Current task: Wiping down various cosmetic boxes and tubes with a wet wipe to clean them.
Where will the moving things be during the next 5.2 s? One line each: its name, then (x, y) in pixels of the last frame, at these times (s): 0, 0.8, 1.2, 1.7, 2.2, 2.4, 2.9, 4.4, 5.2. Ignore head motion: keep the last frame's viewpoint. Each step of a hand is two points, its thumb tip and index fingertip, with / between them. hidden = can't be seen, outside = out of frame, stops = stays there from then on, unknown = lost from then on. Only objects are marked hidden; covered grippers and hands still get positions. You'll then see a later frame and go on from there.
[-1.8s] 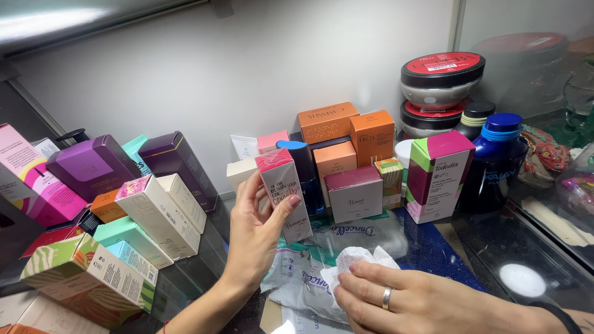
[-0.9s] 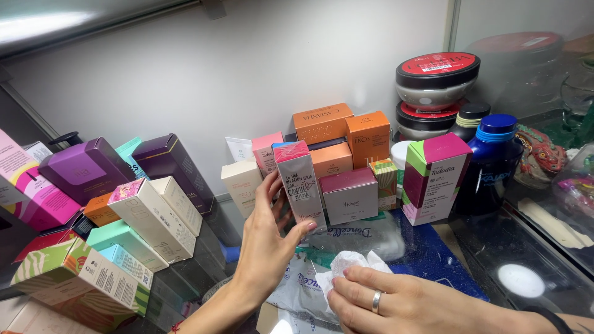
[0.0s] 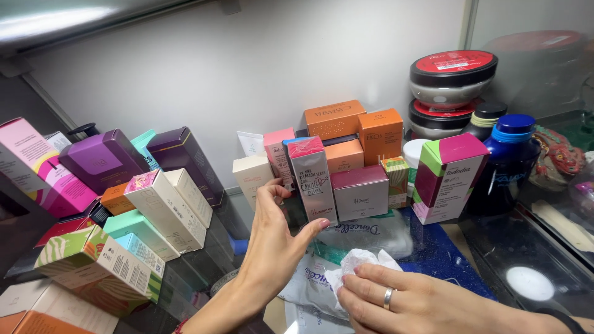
white wet wipe: (359, 267) (349, 257) (335, 260) (315, 265) (322, 259) (324, 256) (325, 263) hidden hidden
long orange Ekos box: (20, 326) hidden hidden (237, 275) (239, 268) (240, 269) (240, 272) (246, 251) (243, 269)
right hand: (361, 318)/(353, 310) (346, 312)/(347, 306) (334, 270)/(344, 290) (269, 289)/(267, 248) (286, 267)/(273, 241) (287, 274)/(281, 245) (290, 280)/(289, 257) (280, 293)/(288, 284) (293, 274)/(282, 260)

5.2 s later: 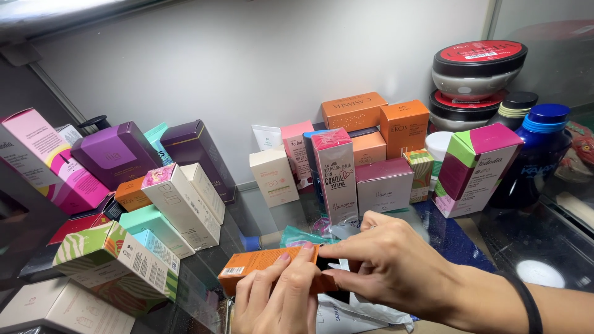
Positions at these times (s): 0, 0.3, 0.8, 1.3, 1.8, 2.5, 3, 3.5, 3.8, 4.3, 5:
white wet wipe: hidden (378, 292) (379, 293) (379, 250) (389, 235) (375, 204) (286, 267) (298, 238) (302, 278) (310, 292) (307, 232)
long orange Ekos box: (277, 271) (270, 287) (270, 284) (239, 272) (234, 292) (231, 287) stops
orange tube with black cap: hidden hidden hidden (319, 229) (327, 234) (332, 270) (300, 229) (310, 270) (282, 243) (281, 246) (314, 282)
left hand: (294, 272)/(315, 257) (304, 271)/(319, 275) (298, 271)/(319, 272) (271, 262)/(289, 256) (337, 278)/(285, 274) (316, 289)/(351, 259) (305, 265)/(306, 249) (293, 279)/(308, 243) (278, 267)/(293, 235) (281, 269)/(289, 235) (293, 274)/(333, 264)
right hand: (324, 274)/(313, 260) (318, 271)/(310, 264) (325, 271)/(326, 264) (349, 208)/(360, 205) (370, 189)/(375, 195) (400, 217)/(395, 206) (343, 307)/(303, 292) (355, 278)/(315, 265) (353, 329)/(320, 322) outside/(330, 318) (362, 278)/(324, 254)

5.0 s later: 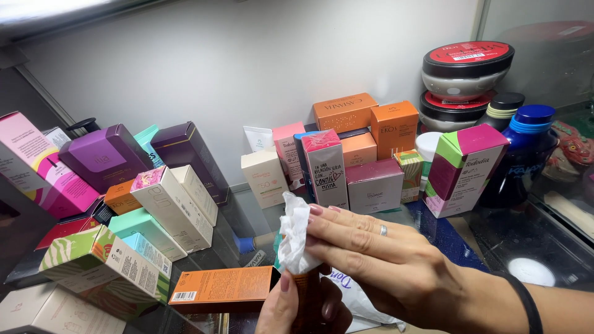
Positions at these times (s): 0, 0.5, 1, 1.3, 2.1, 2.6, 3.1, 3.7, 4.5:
white wet wipe: (296, 234) (288, 300) (305, 208) (308, 236) (370, 256) (358, 242) (357, 245) (347, 270) (350, 278)
long orange Ekos box: (224, 289) (224, 289) (224, 289) (224, 289) (224, 289) (222, 291) (211, 288) (220, 287) (240, 284)
orange tube with black cap: (306, 283) (260, 261) (317, 282) (326, 282) (304, 261) (299, 234) (293, 245) (276, 258) hidden
left hand: (285, 275)/(325, 264) (245, 275)/(283, 237) (311, 296)/(339, 251) (328, 303)/(351, 274) (306, 312)/(240, 235) (270, 291)/(243, 234) (263, 289)/(238, 250) (268, 291)/(239, 256) (281, 283)/(279, 270)
right hand: (349, 278)/(313, 255) outside/(300, 320) (358, 221)/(317, 215) (351, 235)/(317, 228) (330, 220)/(322, 225) (331, 210)/(323, 207) (331, 213)/(319, 218) (306, 280)/(312, 263) (313, 285)/(300, 260)

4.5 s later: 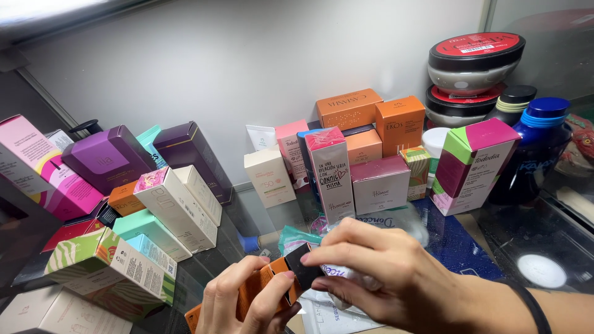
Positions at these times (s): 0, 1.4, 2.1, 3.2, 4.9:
white wet wipe: (362, 280) (320, 246) (279, 248) (285, 277) (281, 293)
long orange Ekos box: (251, 293) (301, 286) (290, 286) (272, 272) (234, 291)
left hand: (289, 285)/(287, 272) (335, 285)/(290, 258) (290, 298)/(253, 249) (265, 271)/(292, 240) (221, 286)/(233, 251)
right hand: (323, 288)/(309, 263) (355, 253)/(326, 236) (335, 305)/(294, 280) (333, 315)/(295, 289) outside/(313, 321)

